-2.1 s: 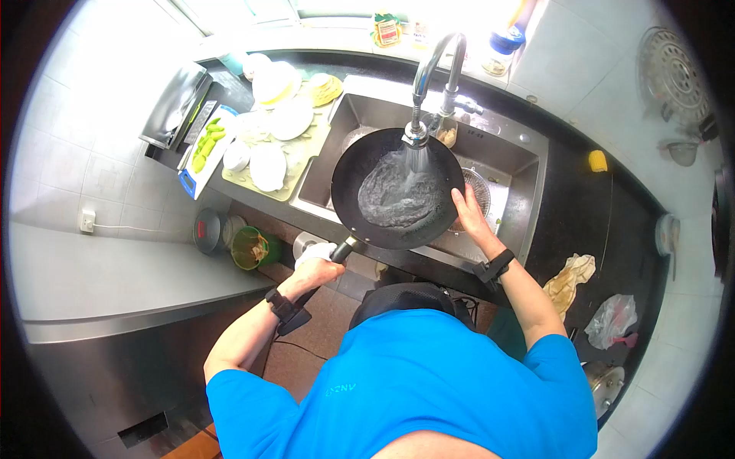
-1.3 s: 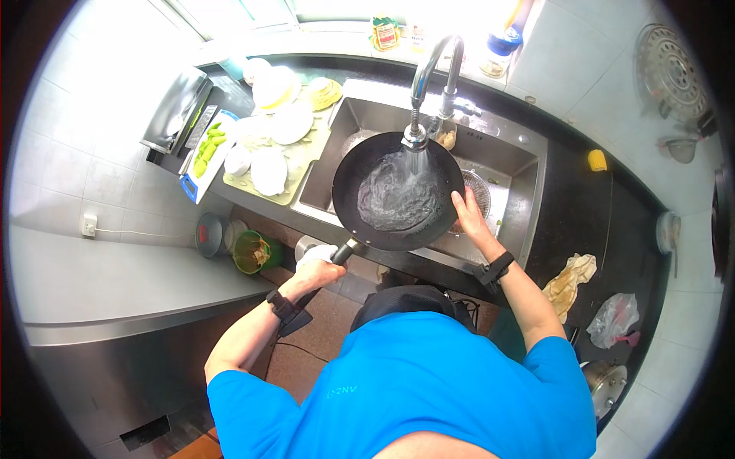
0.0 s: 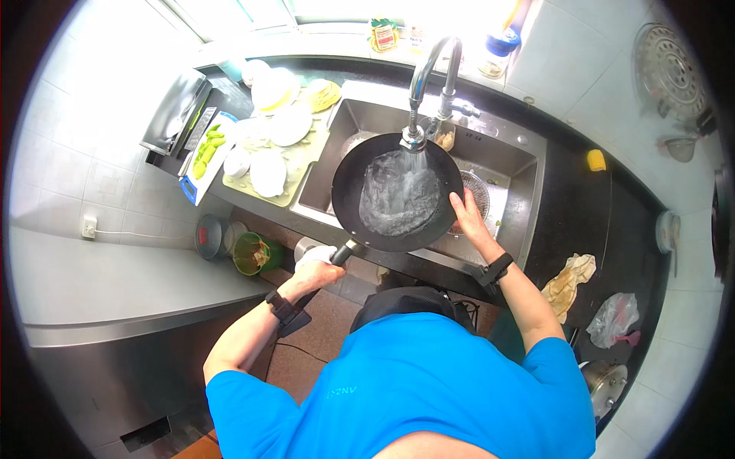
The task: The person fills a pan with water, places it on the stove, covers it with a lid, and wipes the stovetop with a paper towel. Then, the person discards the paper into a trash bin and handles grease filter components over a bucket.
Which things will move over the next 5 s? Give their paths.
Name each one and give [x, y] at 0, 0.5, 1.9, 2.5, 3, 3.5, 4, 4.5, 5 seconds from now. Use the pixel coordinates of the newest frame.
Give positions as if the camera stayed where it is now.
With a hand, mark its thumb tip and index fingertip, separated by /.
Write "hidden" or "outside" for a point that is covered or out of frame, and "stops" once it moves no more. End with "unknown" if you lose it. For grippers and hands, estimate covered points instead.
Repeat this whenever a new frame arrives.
right hand: [453, 191]/[458, 183] [462, 187]/[463, 180] [461, 185]/[462, 180] [481, 143]/[481, 138] [483, 109]/[482, 105] [480, 109]/[481, 106] stops

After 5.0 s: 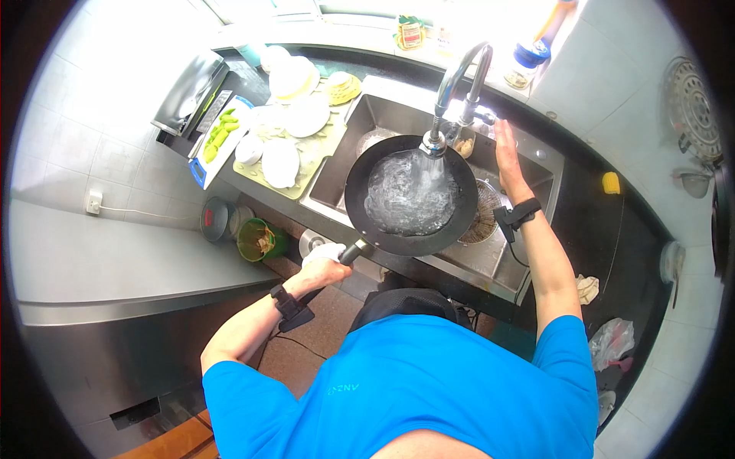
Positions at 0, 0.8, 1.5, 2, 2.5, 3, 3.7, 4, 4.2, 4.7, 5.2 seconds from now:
black frying pan with red-tipped handle: [411, 196] [411, 195] [412, 196] [414, 194] [426, 205] [467, 268] [466, 458] outside outside outside outside
left hand: [348, 268]/[346, 261] [348, 267]/[346, 261] [348, 267]/[345, 260] [350, 267]/[347, 261] [352, 269]/[350, 265] [359, 278]/[357, 268] [424, 413]/[424, 408] outside/[453, 458] outside outside outside

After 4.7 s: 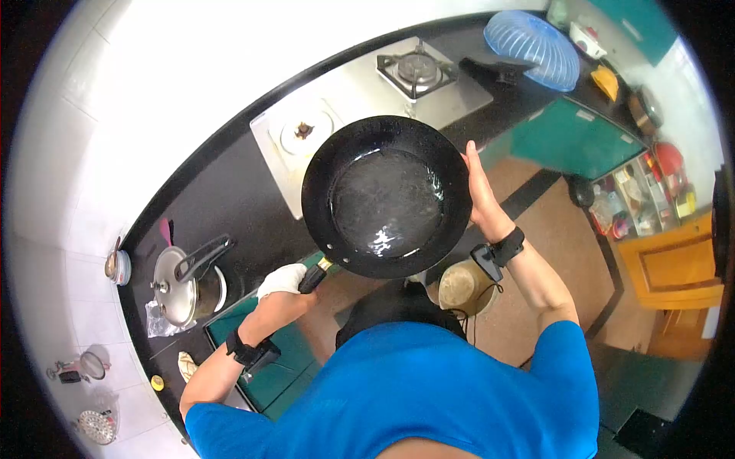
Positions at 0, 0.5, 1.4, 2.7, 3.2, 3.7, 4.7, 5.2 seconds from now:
black frying pan with red-tipped handle: [387, 196] [413, 104] [416, 54] stops
left hand: [318, 287]/[307, 281] [346, 159]/[342, 156] [399, 83]/[393, 84] [410, 60]/[386, 65] [347, 66]/[334, 68] [85, 218]/[73, 201] unknown
right hand: [472, 140]/[436, 150] [486, 56]/[458, 68] [455, 13]/[436, 24] [464, 10]/[452, 26] outside/[451, 10] [267, 9]/[228, 51] unknown

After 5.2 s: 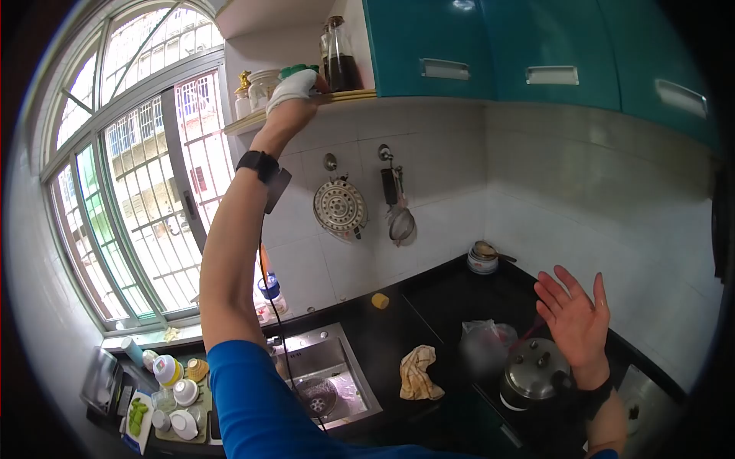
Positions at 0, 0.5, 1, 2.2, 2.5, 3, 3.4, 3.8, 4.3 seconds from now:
small teal lighter: hidden [305, 86] [583, 270] hidden hidden hidden hidden hidden hidden
left hand: [322, 93]/[324, 85] [305, 84]/[305, 76] [584, 237]/[584, 228] unknown
right hand: [600, 269]/[558, 265] [592, 297]/[564, 285] [610, 330]/[591, 309] unknown

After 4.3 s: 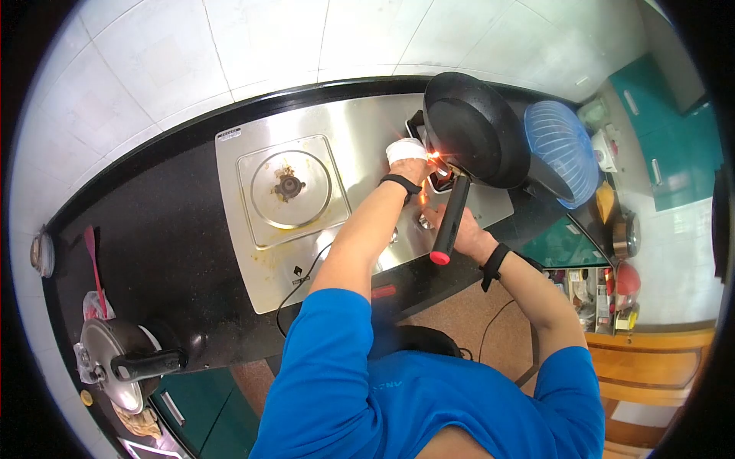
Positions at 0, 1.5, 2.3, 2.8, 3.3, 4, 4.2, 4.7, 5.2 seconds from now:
small teal lighter: [431, 157] [342, 273] [376, 251] [379, 248] [378, 247] [360, 246] [343, 254] [304, 286] [298, 309]
left hand: [434, 161]/[420, 155] [343, 287]/[334, 287] [381, 259]/[365, 270] [384, 257]/[368, 267] [386, 257]/[370, 265] [357, 271]/[353, 257] [333, 273]/[340, 254] [314, 307]/[302, 293] [299, 322]/[292, 304]
right hand: [436, 222]/[435, 215] [431, 225]/[429, 219] [441, 226]/[438, 221] [440, 225]/[437, 218] [439, 224]/[436, 217] [440, 225]/[438, 219] [439, 226]/[438, 219] [442, 262]/[432, 241] [403, 285]/[403, 278]

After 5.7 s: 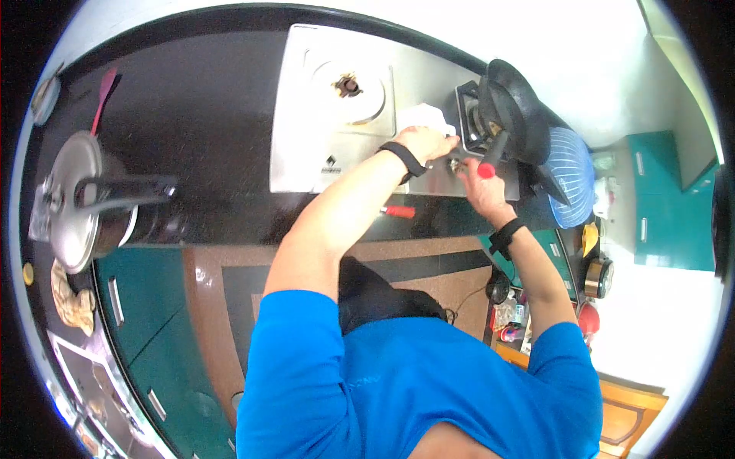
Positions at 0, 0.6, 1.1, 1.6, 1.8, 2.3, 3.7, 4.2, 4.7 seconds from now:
small teal lighter: [449, 131] [465, 121] [473, 115] [439, 109] [403, 131] [369, 171] [382, 197] [387, 193] [389, 191]
left hand: [458, 136]/[437, 128] [476, 120]/[465, 113] [472, 119]/[461, 114] [442, 117]/[425, 119] [411, 143]/[386, 153] [369, 190]/[360, 182] [384, 208]/[373, 196] [389, 205]/[377, 192] [390, 202]/[378, 190]
right hand: [464, 174]/[470, 160] [442, 181]/[466, 141] [442, 180]/[465, 139] [446, 180]/[468, 148] [449, 180]/[466, 154] [446, 181]/[467, 152] [446, 188]/[467, 151] stops

